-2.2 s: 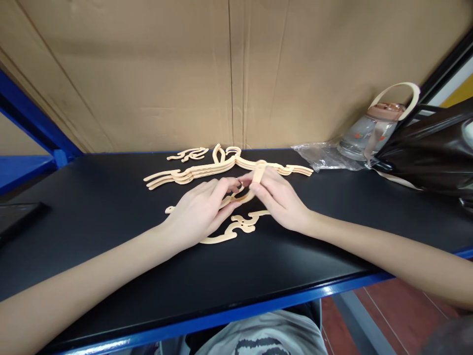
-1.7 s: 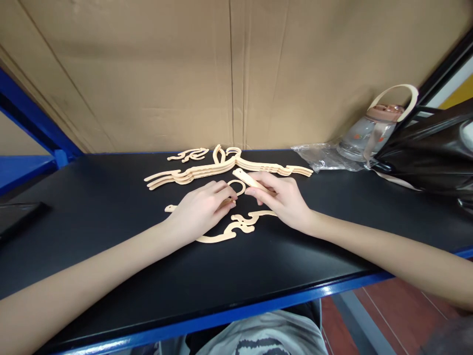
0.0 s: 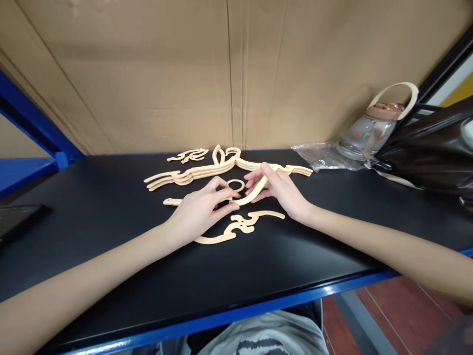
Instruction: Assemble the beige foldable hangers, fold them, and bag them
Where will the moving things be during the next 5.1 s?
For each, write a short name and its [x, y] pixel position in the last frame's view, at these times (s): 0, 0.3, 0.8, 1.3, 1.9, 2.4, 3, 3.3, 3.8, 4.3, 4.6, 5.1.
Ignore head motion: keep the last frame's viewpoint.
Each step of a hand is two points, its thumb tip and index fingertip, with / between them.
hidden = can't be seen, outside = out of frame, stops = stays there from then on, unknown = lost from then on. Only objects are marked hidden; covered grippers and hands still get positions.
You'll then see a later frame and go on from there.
beige hanger body with hook: [231, 200] [232, 201] [231, 197] [232, 193] [234, 196] [235, 202] [235, 200] [235, 199] [233, 194] [234, 195] [235, 191] [242, 190]
left hand: [239, 206]/[238, 200] [239, 204]/[233, 206] [236, 200]/[232, 202] [234, 194]/[233, 181] [237, 198]/[242, 193] [236, 204]/[238, 208] [238, 206]/[237, 208] [239, 205]/[238, 208] [241, 202]/[239, 205] [243, 197]/[231, 207] [239, 194]/[233, 199] [237, 200]/[239, 197]
right hand: [261, 160]/[247, 181] [255, 179]/[257, 159] [245, 202]/[243, 202] [248, 200]/[250, 202] [246, 204]/[250, 204] [242, 206]/[247, 208] [242, 205]/[247, 206] [242, 205]/[248, 206] [240, 201]/[247, 201] [241, 203]/[248, 203] [241, 201]/[251, 203] [247, 196]/[255, 200]

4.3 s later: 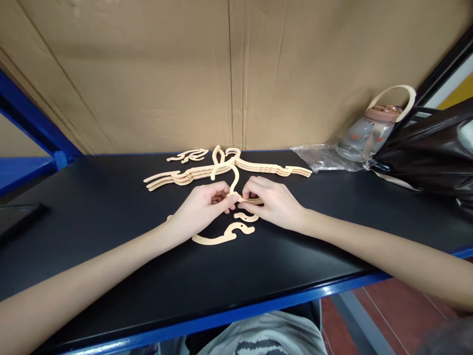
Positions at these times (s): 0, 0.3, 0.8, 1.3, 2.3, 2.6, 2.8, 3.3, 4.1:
beige hanger body with hook: [234, 195] [235, 191] [242, 190] [244, 189] [244, 188] [244, 189] [244, 189] [243, 189] [252, 187]
beige hanger arm extension: [223, 238] [223, 238] [223, 238] [223, 238] [221, 229] [220, 223] [219, 212] [219, 209] [219, 205]
left hand: [243, 197]/[231, 207] [239, 194]/[232, 199] [236, 201]/[238, 198] [231, 200]/[231, 198] [244, 221]/[241, 223] [242, 216]/[238, 220] [234, 208]/[240, 206] [239, 214]/[246, 211] [239, 208]/[233, 207]
right hand: [241, 203]/[248, 203] [241, 201]/[250, 203] [247, 196]/[255, 200] [248, 196]/[251, 192] [250, 197]/[250, 190] [250, 198]/[249, 191] [249, 199]/[249, 191] [250, 208]/[248, 192] [261, 197]/[253, 185]

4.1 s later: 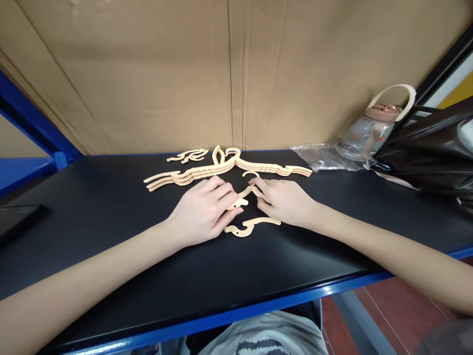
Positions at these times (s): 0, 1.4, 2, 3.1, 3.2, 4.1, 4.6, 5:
beige hanger body with hook: [252, 187] [262, 182] [266, 182] [281, 184] [282, 185] [278, 184] [270, 184] [268, 185]
beige hanger arm extension: [220, 205] [210, 202] [211, 198] [211, 197] [210, 195] [204, 206] [201, 214] [200, 218]
left hand: [239, 208]/[233, 207] [235, 203]/[232, 201] [228, 196]/[228, 204] [233, 193]/[229, 200] [231, 189]/[226, 198] [231, 195]/[226, 214] [232, 205]/[216, 231] [229, 215]/[210, 237]
right hand: [262, 197]/[253, 185] [267, 185]/[260, 178] [266, 185]/[268, 174] [250, 202]/[250, 203] [251, 201]/[250, 202] [249, 201]/[251, 205] [244, 212]/[251, 209] [240, 218]/[251, 213]

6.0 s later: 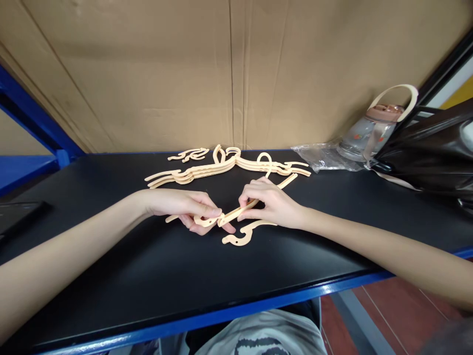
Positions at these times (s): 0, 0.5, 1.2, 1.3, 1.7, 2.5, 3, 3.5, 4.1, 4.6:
left hand: [229, 216]/[196, 230] [225, 209]/[226, 231] [223, 203]/[228, 227] [224, 205]/[228, 228] [226, 206]/[231, 226] [225, 207]/[225, 229] [228, 215]/[218, 232] [230, 204]/[223, 224] [234, 205]/[223, 226] [229, 205]/[217, 222]
right hand: [236, 220]/[247, 213] [237, 212]/[247, 206] [239, 210]/[247, 204] [239, 211]/[247, 204] [238, 209]/[247, 204] [239, 209]/[249, 203] [239, 209]/[249, 206] [239, 206]/[250, 202] stops

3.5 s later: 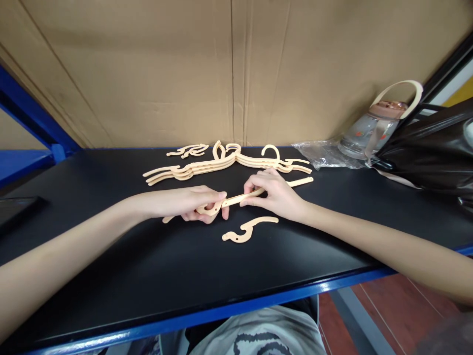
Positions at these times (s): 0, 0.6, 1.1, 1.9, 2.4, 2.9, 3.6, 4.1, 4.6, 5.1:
beige hanger body with hook: [273, 175] [273, 175] [275, 176] [277, 178] [280, 181] [270, 184] [258, 188] [246, 183] [241, 189] [237, 189]
beige hanger arm extension: [197, 209] [198, 214] [198, 216] [197, 204] [201, 196] [194, 196] [178, 206] [164, 214] [152, 212] [147, 213]
left hand: [230, 200]/[222, 221] [234, 201]/[222, 223] [229, 201]/[216, 219] [230, 196]/[219, 201] [230, 197]/[230, 196] [222, 198]/[217, 197] [224, 203]/[215, 201] [223, 199]/[209, 197] [231, 202]/[241, 189] [237, 206]/[247, 197]
right hand: [239, 202]/[250, 198] [240, 204]/[251, 200] [240, 204]/[251, 199] [241, 201]/[251, 198] [241, 200]/[248, 195] [244, 200]/[249, 197] [241, 200]/[248, 197] [251, 191]/[252, 191] [246, 201]/[244, 199] [235, 237]/[237, 234]

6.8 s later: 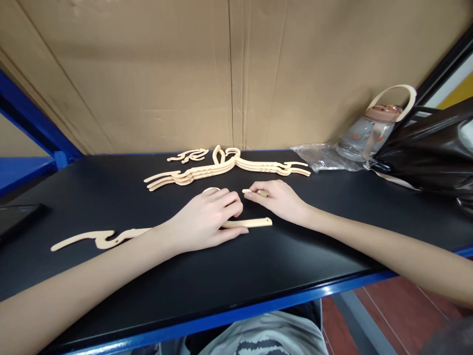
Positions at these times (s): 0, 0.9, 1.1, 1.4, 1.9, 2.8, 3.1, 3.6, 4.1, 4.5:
beige hanger body with hook: [211, 210] [206, 198] [205, 197] [203, 196] [192, 196] [192, 198] [190, 199] stops
beige hanger arm extension: [96, 237] [87, 233] [84, 235] [81, 237] [71, 241] [78, 238] [75, 240] [70, 242] stops
left hand: [246, 228]/[235, 219] [242, 210]/[227, 211] [243, 206]/[229, 207] [243, 208]/[240, 205] [239, 202]/[249, 195] [242, 205]/[236, 208] stops
right hand: [245, 194]/[251, 201] [244, 191]/[266, 199] [245, 191]/[260, 202] [246, 193]/[255, 204] [249, 190]/[242, 192] [245, 207]/[250, 201] [243, 207]/[251, 204] [243, 207]/[251, 205] [242, 208]/[252, 206] [242, 208]/[254, 212]

